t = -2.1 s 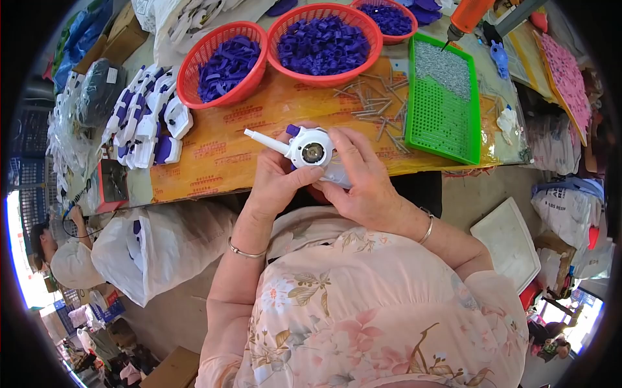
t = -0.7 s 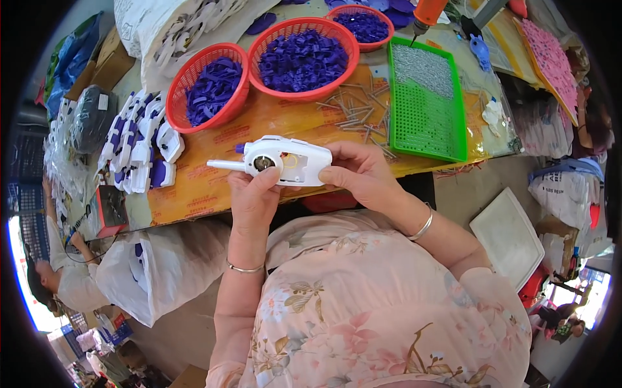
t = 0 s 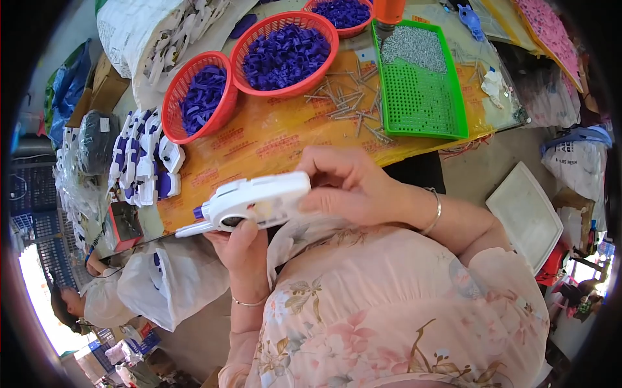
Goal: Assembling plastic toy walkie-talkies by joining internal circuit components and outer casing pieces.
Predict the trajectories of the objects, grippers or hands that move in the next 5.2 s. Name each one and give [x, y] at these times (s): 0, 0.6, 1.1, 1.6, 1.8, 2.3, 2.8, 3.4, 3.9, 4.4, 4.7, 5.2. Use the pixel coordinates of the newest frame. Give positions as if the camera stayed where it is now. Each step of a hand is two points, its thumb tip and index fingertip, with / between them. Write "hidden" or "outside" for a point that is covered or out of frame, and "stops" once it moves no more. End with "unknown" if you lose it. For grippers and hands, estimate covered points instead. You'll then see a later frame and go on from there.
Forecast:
white toy walkie-talkie with purple knob: [255, 202] [297, 184] [312, 154] [308, 164] [307, 159] [311, 168] [318, 185] [320, 189] [320, 191] [329, 197] [327, 207] [331, 214]
small purple antenna cap: hidden hidden hidden hidden hidden hidden hidden hidden hidden [335, 107] [316, 121] [321, 137]
left hand: [249, 221]/[224, 182] [312, 195]/[303, 177] [315, 200]/[302, 170] [294, 193]/[287, 173] [299, 138]/[294, 122] [292, 116]/[300, 117] [307, 129]/[311, 134] [308, 131]/[314, 138] [311, 132]/[317, 140] [326, 134]/[333, 138] [324, 145]/[330, 146] [332, 157]/[321, 140]
right hand: [305, 210]/[298, 195] [316, 195]/[301, 166] [335, 127]/[334, 132] [321, 159]/[316, 149] [315, 170]/[309, 148] [415, 28]/[412, 25] [340, 29]/[337, 21] [342, 9]/[343, 8] [343, 8]/[345, 7] [347, 101]/[340, 104] [323, 115]/[319, 119] [323, 135]/[320, 139]

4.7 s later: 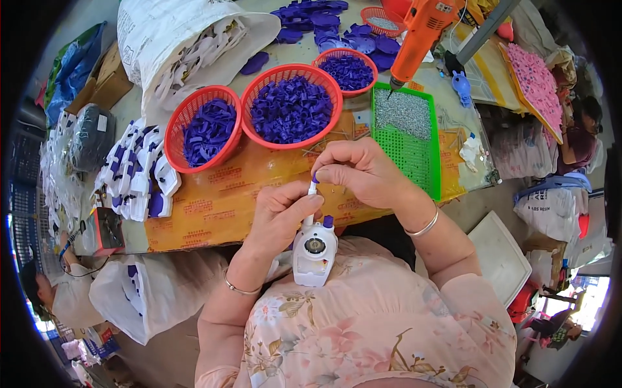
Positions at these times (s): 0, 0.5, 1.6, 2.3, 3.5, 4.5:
white toy walkie-talkie with purple knob: [314, 252] [316, 258] [289, 194] [269, 173] [269, 180] [294, 174]
small purple antenna cap: [315, 178] [315, 192] [252, 127] [247, 105] [222, 130] [233, 149]
left hand: [318, 200]/[322, 201] [322, 210]/[314, 193] [249, 173]/[239, 148] [264, 198]/[269, 155] [259, 182]/[265, 156] [270, 175]/[277, 147]
right hand: [321, 175]/[317, 177] [318, 191]/[314, 193] [303, 220]/[292, 199] [395, 61]/[394, 59] [417, 43]/[414, 40] [312, 208]/[323, 176]

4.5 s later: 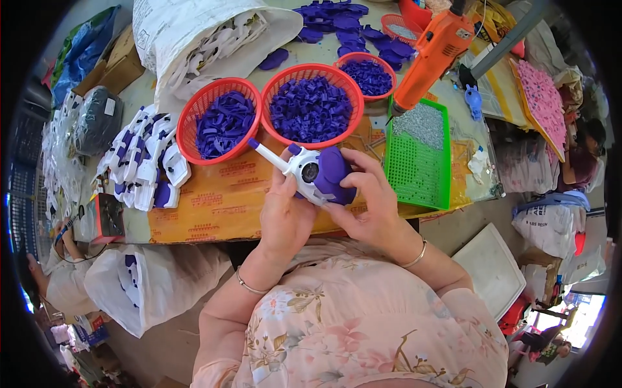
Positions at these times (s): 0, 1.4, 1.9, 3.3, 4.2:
white toy walkie-talkie with purple knob: [313, 174] [294, 200] [292, 210] [335, 196] [315, 199]
small purple antenna cap: [253, 144] [214, 189] [211, 208] [391, 141] [367, 140]
purple plastic face cover: [334, 176] [298, 210] [300, 220] [336, 203] [318, 201]
left hand: [289, 173]/[296, 145] [288, 226]/[285, 178] [295, 241]/[287, 193] [330, 227]/[316, 185] [292, 225]/[295, 197]
right hand: [327, 209]/[343, 178] [323, 221]/[325, 193] [312, 236]/[316, 200] [354, 195]/[345, 166] [334, 198]/[324, 181]

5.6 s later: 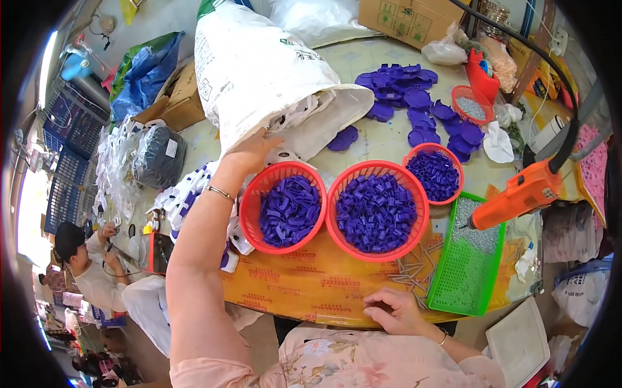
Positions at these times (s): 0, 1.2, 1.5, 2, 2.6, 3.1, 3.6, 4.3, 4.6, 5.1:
white walkie-talkie back casing: hidden [365, 289] [371, 299] [384, 297] [385, 297] [372, 301] [381, 289] [348, 310] [348, 295] [329, 303]
white front casing with speaker: hidden [345, 295] [343, 308] [326, 308] [335, 311] [332, 310] [337, 305] [361, 323] [386, 285] [372, 286]
small green wired circuit board: hidden [354, 284] [353, 290] [347, 289] hidden hidden hidden [386, 294] [400, 280] hidden
left hand: [260, 163]/[277, 145] [357, 315]/[367, 272] [340, 312]/[357, 277] [314, 299]/[332, 269] [327, 303]/[318, 284] [360, 327]/[346, 316] [332, 307]/[324, 300] [345, 295]/[349, 275] [327, 288]/[317, 266] [320, 293]/[341, 272]
right hand: [368, 311]/[368, 303] [361, 321]/[378, 270] [370, 321]/[375, 282] [394, 305]/[383, 279] [395, 309]/[383, 280] [378, 319]/[379, 275] [387, 296]/[384, 268] [362, 305]/[352, 287] [369, 292]/[360, 277] [359, 306]/[345, 296]

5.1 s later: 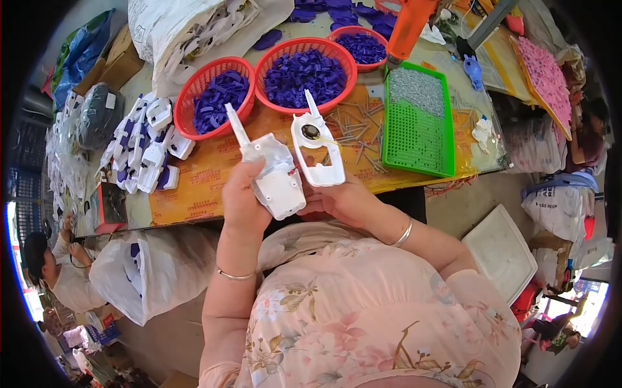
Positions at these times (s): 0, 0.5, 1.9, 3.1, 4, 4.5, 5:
white walkie-talkie back casing: [273, 177] [275, 180] [249, 181] [290, 182] [299, 190] [305, 196] [310, 194]
white front casing with speaker: [317, 148] [312, 148] [333, 204] stops
small green wired circuit board: hidden hidden [300, 173] [312, 164] [311, 166] [314, 171] [309, 176]
left hand: [259, 161]/[279, 140] [256, 163]/[280, 141] [221, 168]/[255, 143] [294, 174]/[303, 149] [297, 187]/[305, 157] [303, 184]/[314, 167] [307, 198]/[312, 162]
right hand: [309, 179]/[293, 176] [319, 192]/[327, 148] [301, 157]/[293, 154] [327, 157]/[322, 150] [329, 158]/[325, 154] [328, 163]/[330, 160] [321, 169]/[324, 163]

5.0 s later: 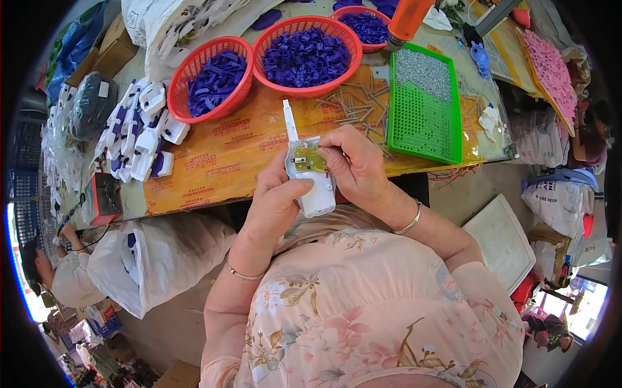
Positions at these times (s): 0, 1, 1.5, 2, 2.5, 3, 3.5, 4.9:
white walkie-talkie back casing: [311, 178] [305, 186] [302, 181] [309, 183] [310, 184] [308, 187] [311, 185] [309, 191]
small green wired circuit board: [310, 159] [308, 164] [324, 156] [314, 158] [311, 164] [309, 166] [309, 168] [305, 173]
left hand: [309, 183]/[314, 145] [297, 180]/[310, 153] [296, 183]/[307, 148] [306, 183]/[313, 153] [300, 176]/[311, 153] [301, 178]/[312, 155] [298, 182]/[313, 156] [292, 186]/[310, 165]
right hand: [323, 152]/[326, 145] [323, 163]/[325, 157] [339, 146]/[339, 139] [329, 152]/[330, 147] [324, 159]/[330, 154] [322, 164]/[329, 160] [323, 163]/[332, 162] [326, 172]/[334, 170]

